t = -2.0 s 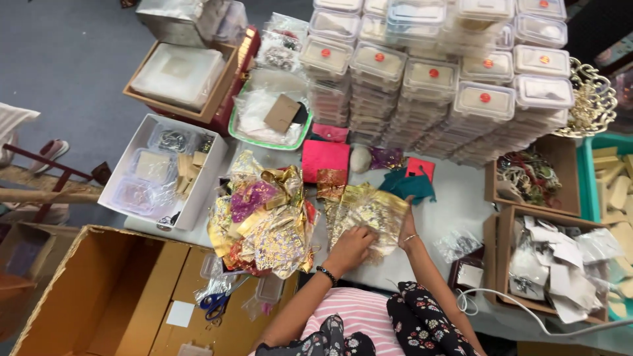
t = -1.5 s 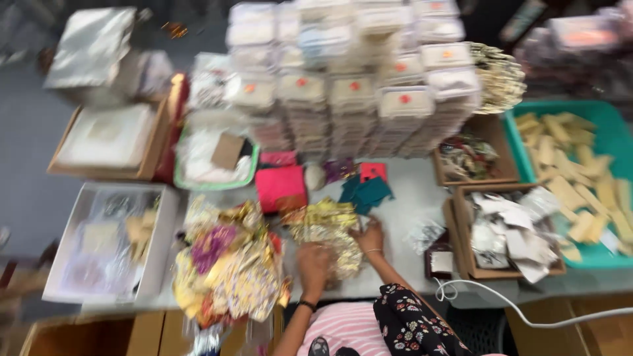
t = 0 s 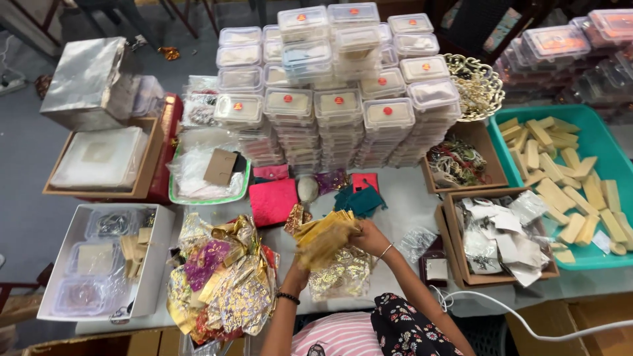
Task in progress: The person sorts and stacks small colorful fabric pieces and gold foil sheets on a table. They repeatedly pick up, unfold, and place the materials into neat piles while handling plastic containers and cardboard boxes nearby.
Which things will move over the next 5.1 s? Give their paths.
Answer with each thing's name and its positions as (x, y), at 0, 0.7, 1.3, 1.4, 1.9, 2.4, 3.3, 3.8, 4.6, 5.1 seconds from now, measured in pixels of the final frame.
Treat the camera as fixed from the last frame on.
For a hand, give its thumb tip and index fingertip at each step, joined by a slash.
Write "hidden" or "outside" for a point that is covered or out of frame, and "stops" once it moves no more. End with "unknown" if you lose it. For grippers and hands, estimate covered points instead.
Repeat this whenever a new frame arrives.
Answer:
sheer gold pouch: (324, 239) (288, 257) (298, 270) (302, 266) (309, 277) (285, 271) stops
purple organza pouch: (206, 262) (206, 262) (205, 258) (214, 250) (298, 233) (312, 243) (359, 215) (364, 180) (294, 256) (304, 265)
left hand: (311, 247)/(314, 239) (322, 250)/(315, 247) (208, 238)/(210, 234) (216, 224)/(214, 219) (298, 214)/(310, 217) (306, 232)/(307, 235) (332, 268)/(323, 245) (320, 266)/(316, 254) (301, 252)/(292, 251) (312, 255)/(303, 249)
right hand: (345, 236)/(342, 236) (345, 241)/(346, 232) (340, 241)/(339, 235) (340, 244)/(342, 234) (326, 250)/(327, 246) (323, 237)/(324, 234) (395, 175)/(401, 187) (400, 168)/(401, 176) (316, 260)/(315, 252) (325, 239)/(331, 239)

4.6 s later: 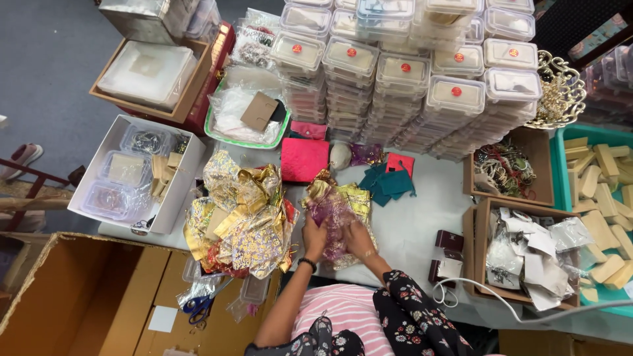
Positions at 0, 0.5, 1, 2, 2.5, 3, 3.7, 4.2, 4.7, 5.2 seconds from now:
purple organza pouch: (332, 220) (344, 231) (343, 223) (323, 256) (323, 256) (323, 256) (323, 256) (323, 256) (323, 256) hidden
white and gold patterned pouch: (222, 176) (222, 176) (222, 176) (229, 177) (341, 214) (349, 213) (345, 217) (345, 217) hidden hidden
sheer pouch with gold band: hidden hidden hidden hidden (247, 227) (246, 222) (244, 221) (264, 212) (347, 210) (344, 233)
white and gold patterned pouch: hidden hidden hidden hidden hidden hidden (262, 183) (262, 183) (263, 182) (300, 181)
left hand: (327, 219)/(318, 215) (339, 224)/(330, 216) (338, 218)/(311, 213) (230, 175)/(237, 171) (330, 240)/(347, 237) (258, 212)/(237, 203) (234, 228)/(208, 220) (242, 211)/(244, 197) (247, 188)/(240, 179) (278, 171)/(264, 141)
right hand: (341, 230)/(340, 222) (354, 212)/(360, 213) (353, 214)/(373, 209) (360, 230)/(372, 218) (365, 219)/(361, 217) (368, 231)/(372, 224) (362, 227)/(356, 220) (305, 212)/(306, 179) (354, 216)/(368, 200) (308, 169)/(305, 161)

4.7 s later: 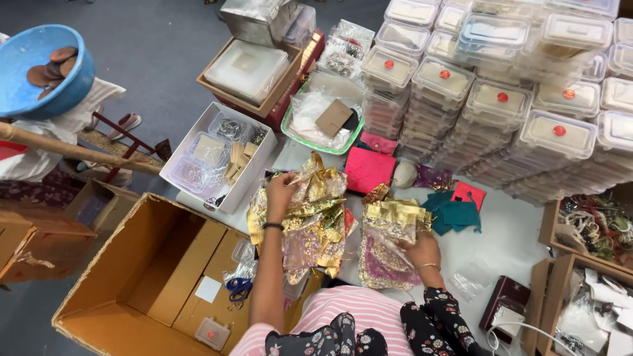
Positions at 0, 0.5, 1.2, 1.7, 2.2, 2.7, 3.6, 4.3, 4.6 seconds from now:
sheer pouch with gold band: (393, 229) (392, 252) (392, 252) hidden hidden hidden hidden hidden hidden
white and gold patterned pouch: (316, 184) (354, 191) (399, 210) (394, 227) (385, 229) (390, 235) hidden hidden hidden
green and gold pouch: (313, 214) (313, 214) (313, 214) (313, 214) (313, 214) (309, 209) (395, 233) (389, 253) (389, 253)
white and gold patterned pouch: hidden hidden hidden hidden hidden hidden (336, 181) (401, 206) (404, 211)
left hand: (301, 186)/(296, 177) (340, 177)/(331, 146) (394, 227)/(382, 184) (377, 251)/(379, 224) (384, 261)/(368, 222) (307, 213)/(296, 198) (333, 174)/(332, 164) (388, 191)/(387, 187) (387, 219)/(388, 207)
right hand: (398, 238)/(417, 225) (364, 181)/(363, 172) (411, 225)/(421, 202) (383, 241)/(381, 221) (391, 228)/(403, 208) (380, 224)/(387, 203) (408, 235)/(421, 236) (412, 201)/(406, 199) (419, 204)/(420, 209)

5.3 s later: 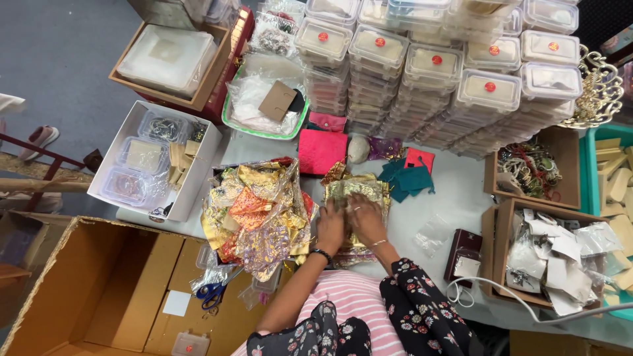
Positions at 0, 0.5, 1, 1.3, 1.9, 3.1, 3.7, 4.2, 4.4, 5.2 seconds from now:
sheer gold-printed pouch: (283, 186) (293, 180) (290, 181) (302, 167) (354, 182) (340, 174) (356, 178) (354, 195) (345, 202) (342, 194)
left hand: (350, 228)/(343, 202) (302, 188)/(289, 179) (285, 172)/(279, 167) (295, 165)/(292, 164) (350, 177)/(346, 167) (341, 168)/(345, 161) (341, 165)/(339, 175) (364, 221)/(365, 218) (340, 215)/(339, 199) (352, 211)/(348, 199)
right hand: (358, 211)/(354, 196) (354, 220)/(358, 197) (341, 203)/(343, 186) (346, 186)/(341, 177) (372, 186)/(362, 177) (357, 189)/(360, 186) (377, 183)/(383, 167) (387, 207)/(375, 191) (362, 219)/(365, 196) (364, 223)/(365, 201)

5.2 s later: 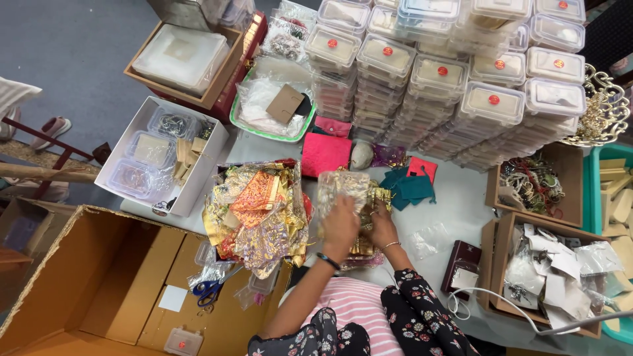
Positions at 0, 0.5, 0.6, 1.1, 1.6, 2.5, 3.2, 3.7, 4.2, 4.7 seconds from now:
sheer gold-printed pouch: (343, 198) (350, 220) (354, 227) (349, 231) (357, 234) hidden hidden hidden hidden hidden
orange and gold pouch: (258, 197) (258, 197) (258, 197) (287, 176) (369, 193) (357, 214) (353, 206) hidden hidden hidden
cream pouch with gold band: hidden hidden hidden hidden (252, 184) (252, 184) (267, 145) (363, 202) (357, 208) (371, 199)
white and gold patterned pouch: hidden hidden hidden hidden hidden hidden hidden (278, 195) (289, 194) (328, 207)
left hand: (352, 215)/(349, 203) (370, 255)/(366, 250) (333, 225)/(336, 221) (283, 175)/(280, 172) (361, 205)/(355, 203) (317, 195)/(316, 185) (259, 162)/(263, 171) (279, 169)/(262, 150) (297, 187)/(294, 184) (354, 207)/(352, 201)
right hand: (362, 229)/(365, 207) (368, 218)/(365, 213) (362, 224)/(361, 219) (354, 221)/(352, 214) (371, 194)/(379, 175) (348, 247)/(355, 229) (349, 219)/(353, 205) (370, 208)/(373, 204) (359, 215)/(365, 199) (380, 210)/(375, 208)

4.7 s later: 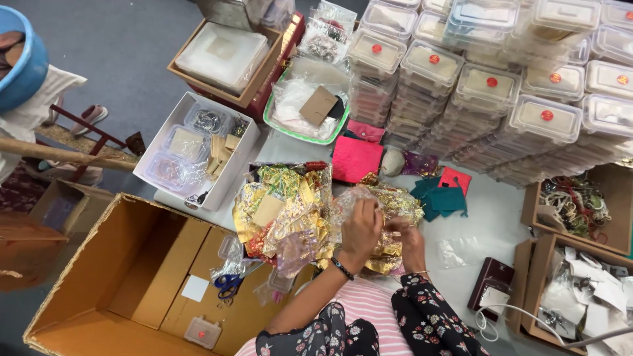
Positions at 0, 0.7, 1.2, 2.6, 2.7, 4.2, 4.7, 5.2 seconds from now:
white and gold patterned pouch: (354, 213) (376, 232) (376, 232) hidden hidden hidden hidden hidden
red and gold pouch: hidden (315, 194) (345, 178) (379, 215) (380, 217) hidden hidden hidden
sheer gold-printed pouch: hidden hidden hidden (324, 172) (327, 171) (389, 238) (389, 238) hidden
sheer gold-speckled pouch: hidden hidden hidden hidden hidden (381, 199) (394, 188) (385, 214)
left hand: (379, 214)/(377, 208) (303, 177)/(301, 177) (339, 176)/(344, 174) (333, 183)/(323, 179) (336, 182)/(329, 179) (378, 203)/(373, 195) (364, 179)/(367, 177) (369, 195)/(346, 181)
right hand: (405, 219)/(399, 217) (394, 220)/(423, 200) (358, 198)/(377, 152) (389, 232)/(409, 220) (388, 233)/(411, 216) (396, 203)/(396, 194) (418, 211)/(427, 212) (368, 248)/(373, 239)

